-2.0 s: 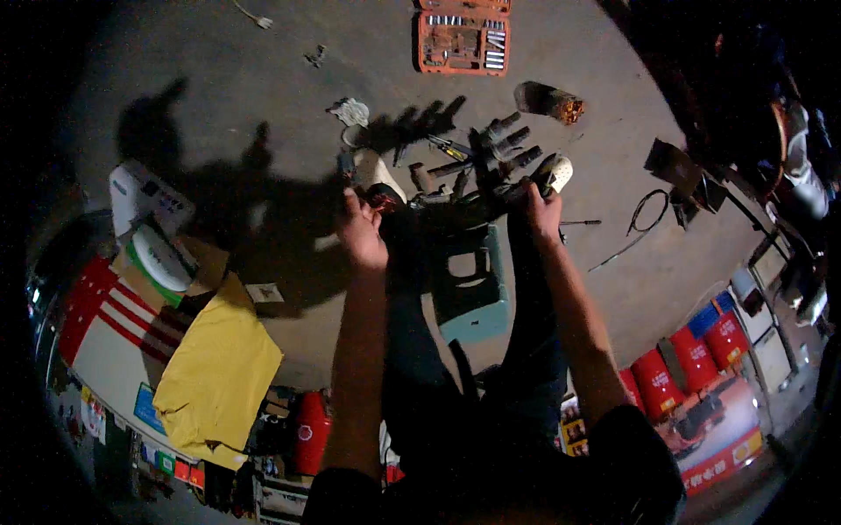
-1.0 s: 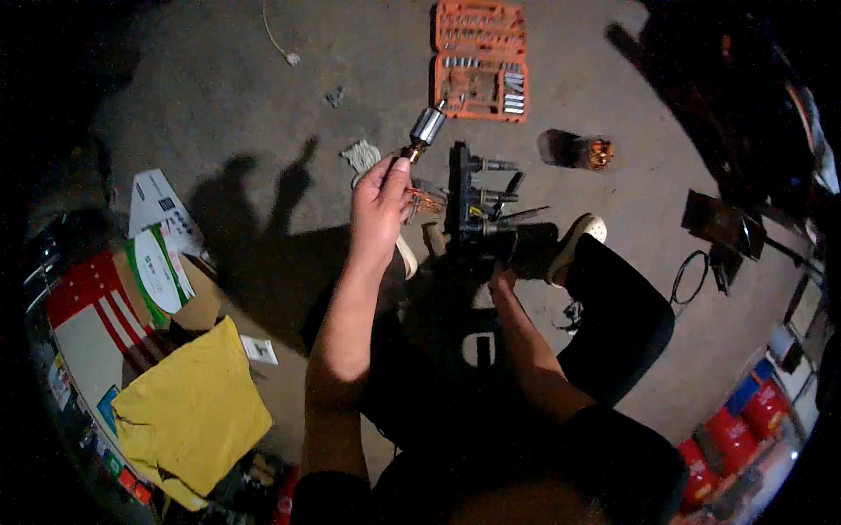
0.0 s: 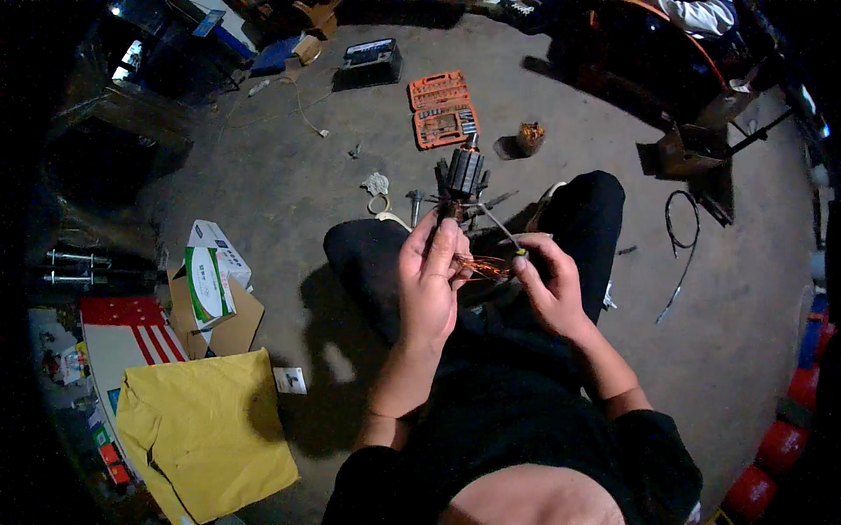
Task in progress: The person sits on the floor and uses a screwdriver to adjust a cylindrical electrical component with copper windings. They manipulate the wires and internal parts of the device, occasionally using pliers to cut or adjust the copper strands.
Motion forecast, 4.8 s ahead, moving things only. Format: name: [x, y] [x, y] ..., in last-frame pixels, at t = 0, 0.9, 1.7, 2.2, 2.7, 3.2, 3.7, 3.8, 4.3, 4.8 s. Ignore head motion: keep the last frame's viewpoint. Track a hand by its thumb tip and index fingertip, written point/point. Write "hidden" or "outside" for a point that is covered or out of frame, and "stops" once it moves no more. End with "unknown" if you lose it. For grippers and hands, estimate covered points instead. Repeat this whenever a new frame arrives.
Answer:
cylindrical motor armature: [464, 175] [523, 190] [498, 193] [490, 188] [487, 185] [484, 181] [484, 183] [487, 184] [492, 184] [499, 186]
bundle of copper wire strands: [484, 266] [527, 298] [530, 291] [522, 296] [520, 301] [518, 278] [511, 271] [508, 270] [510, 277] [513, 284]
bent screwdriver with yellow-black handle: [507, 235] [562, 182] [525, 160] [557, 193] [523, 242] [529, 233] [523, 235] [523, 235] [530, 237] [564, 206]
left hand: [448, 221]/[459, 230] [496, 235]/[495, 265] [482, 225]/[507, 245] [466, 231]/[500, 250] [461, 231]/[487, 271] [475, 225]/[501, 228] [484, 232]/[496, 225] [489, 237]/[494, 228] [497, 235]/[470, 210] [489, 233]/[506, 224]
right hand: [518, 262]/[514, 244] [547, 189]/[522, 191] [518, 178]/[488, 199] [561, 210]/[532, 213] [535, 251]/[533, 259] [541, 245]/[539, 251] [533, 246]/[534, 252] [534, 246]/[534, 251] [541, 249]/[538, 254] [563, 220]/[541, 226]

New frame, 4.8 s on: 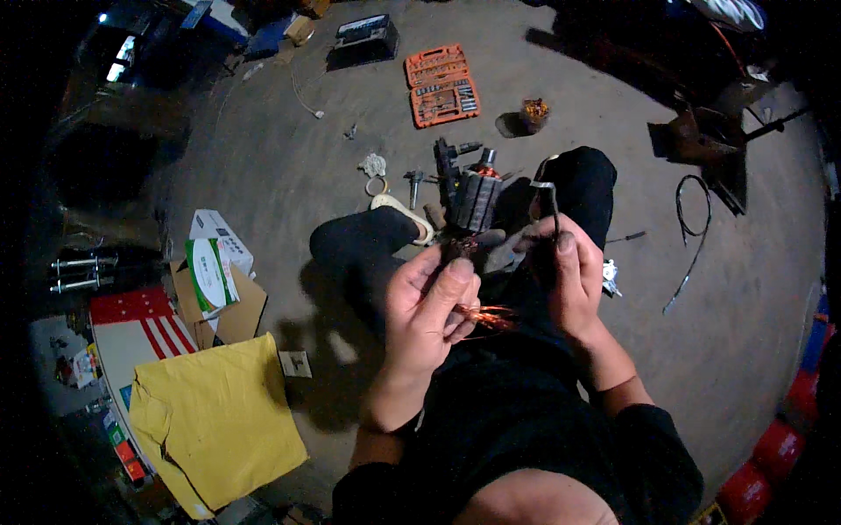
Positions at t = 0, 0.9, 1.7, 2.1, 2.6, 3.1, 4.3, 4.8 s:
cylindrical motor armature: [476, 202] [488, 219] [469, 198] [464, 191] [468, 197] [480, 205] stops
bundle of copper wire strands: [488, 316] [494, 327] [503, 317] [498, 311] [492, 339] [506, 351] stops
bent screwdriver with yellow-black handle: [556, 220] [546, 182] [510, 170] [518, 243] [567, 204] [510, 156] [511, 158] [515, 169]
left hand: [462, 261]/[485, 246] [452, 257]/[487, 265] [447, 237]/[464, 268] [440, 235]/[465, 273] [425, 237]/[483, 265] [435, 249]/[496, 261] [440, 253]/[486, 293] [440, 254]/[505, 276]
right hand: [553, 238]/[529, 241] [492, 228]/[493, 193] [510, 186]/[485, 189] [528, 254]/[520, 260] [544, 218]/[521, 220] [507, 181]/[461, 206] [492, 182]/[472, 189] [494, 197]/[469, 192]

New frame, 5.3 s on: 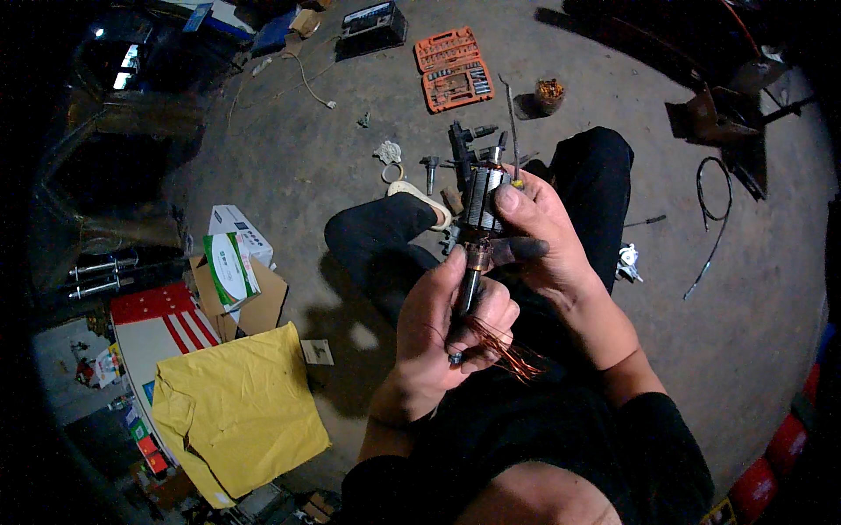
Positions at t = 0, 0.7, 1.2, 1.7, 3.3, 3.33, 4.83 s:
cylindrical motor armature: [485, 201] [484, 201] [461, 193] [468, 195] [459, 173] [456, 173] [442, 163]
bundle of copper wire strands: [506, 354] [494, 359] [504, 322] [503, 310] [487, 289] [486, 286] [471, 274]
bent screwdriver with yellow-black handle: [515, 157] [529, 163] [569, 198] [533, 250] [500, 232] [499, 231] [535, 201]
left hand: [446, 237]/[490, 292] [445, 240]/[531, 248] [439, 241]/[496, 228] [461, 253]/[486, 222] [464, 229]/[474, 223] [462, 228]/[472, 222] [442, 212]/[458, 213]
right hand: [496, 187]/[473, 180] [506, 188]/[487, 186] [575, 213]/[550, 210] [546, 262]/[547, 256] [510, 252]/[513, 270] [510, 250]/[515, 267] [522, 225]/[525, 238]

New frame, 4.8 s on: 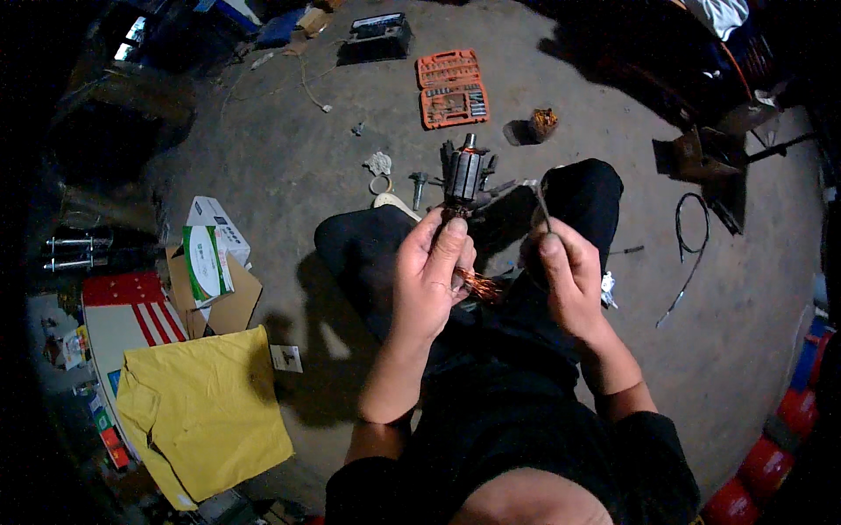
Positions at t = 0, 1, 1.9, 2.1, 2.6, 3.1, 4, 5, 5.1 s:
cylindrical motor armature: [463, 176] [482, 182] [489, 187] [477, 223] hidden hidden hidden hidden hidden
bundle of copper wire strands: [481, 285] [490, 290] [473, 240] [486, 246] [438, 186] [435, 126] [456, 102] [456, 193] [460, 196]
bent screwdriver with yellow-black handle: [547, 220] [525, 198] [588, 167] [612, 143] [535, 200] [505, 164] stops
thin socket driver with black handle: [627, 251] [627, 251] [627, 251] [627, 251] [627, 251] [547, 271] [496, 169] [522, 206] [530, 210]
left hand: [459, 223]/[471, 226] [463, 218]/[478, 227] [465, 199]/[477, 221] [477, 220]/[473, 234] [418, 172]/[426, 177] [418, 117]/[424, 118] [431, 109]/[446, 92] [429, 214]/[445, 198] [427, 211]/[441, 197]
right hand: [533, 242]/[531, 255] [507, 207]/[502, 205] [553, 198]/[548, 193] [582, 155]/[581, 168] [532, 186]/[531, 189] [555, 260]/[552, 264] [510, 205]/[501, 202] [528, 209]/[522, 188] [540, 202]/[526, 186]

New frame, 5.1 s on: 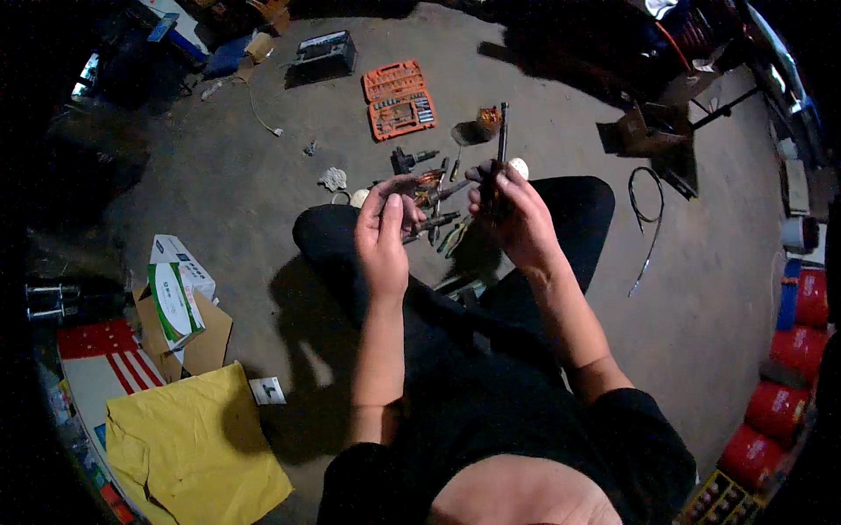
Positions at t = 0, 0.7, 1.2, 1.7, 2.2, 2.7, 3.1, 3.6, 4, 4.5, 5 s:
bundle of copper wire strands: [426, 180] [457, 178] [461, 228] [469, 239] [470, 253] [460, 236] [457, 231] [453, 194] [429, 193] [421, 158] [448, 149]
left hand: [396, 198]/[408, 184] [455, 188]/[458, 187] [453, 209]/[457, 211] [462, 227]/[462, 231] [469, 246]/[466, 256] [447, 233]/[449, 239] [434, 220]/[436, 226] [436, 200]/[430, 213] [414, 197]/[412, 204] [407, 163]/[412, 144] [437, 177]/[431, 138]
right hand: [502, 175]/[485, 165] [493, 189]/[486, 173] [461, 218]/[454, 224] [469, 231]/[461, 235] [453, 252]/[453, 256] [463, 236]/[457, 240] [464, 241]/[465, 241] [575, 176]/[572, 165] [536, 192]/[525, 177] [555, 167]/[555, 188] [504, 160]/[489, 155]

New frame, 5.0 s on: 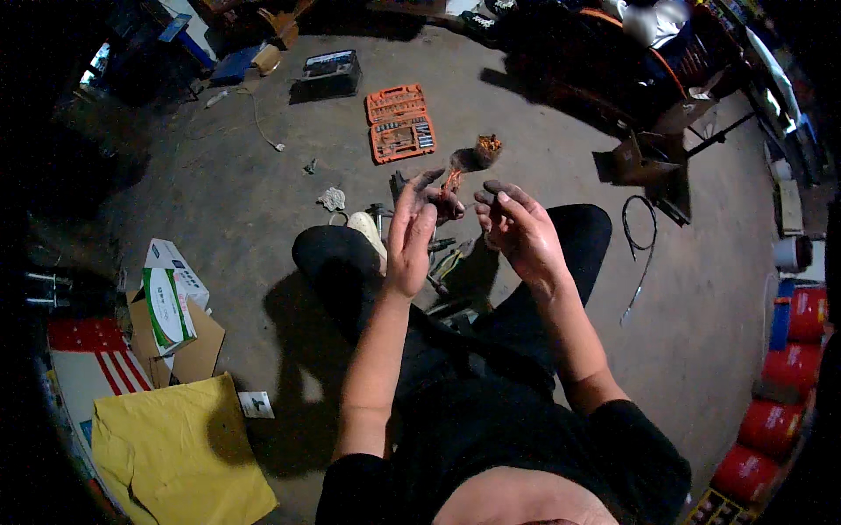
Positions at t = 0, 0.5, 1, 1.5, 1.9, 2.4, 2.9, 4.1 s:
bundle of copper wire strands: [452, 181] [462, 193] [469, 204] [472, 227] [487, 228] [500, 235] [509, 230] [503, 234]
left hand: [440, 208]/[436, 170] [468, 218]/[455, 182] [478, 224]/[461, 188] [480, 248]/[458, 198] [488, 251]/[472, 200] [503, 266]/[487, 209] [503, 264]/[505, 213] [519, 259]/[517, 209]
right hand: [504, 193]/[490, 187] [502, 188]/[488, 181] [501, 188]/[490, 179] [497, 224]/[483, 226] [512, 228]/[495, 227] [514, 234]/[494, 229] [521, 215]/[507, 214] [522, 222]/[503, 217]

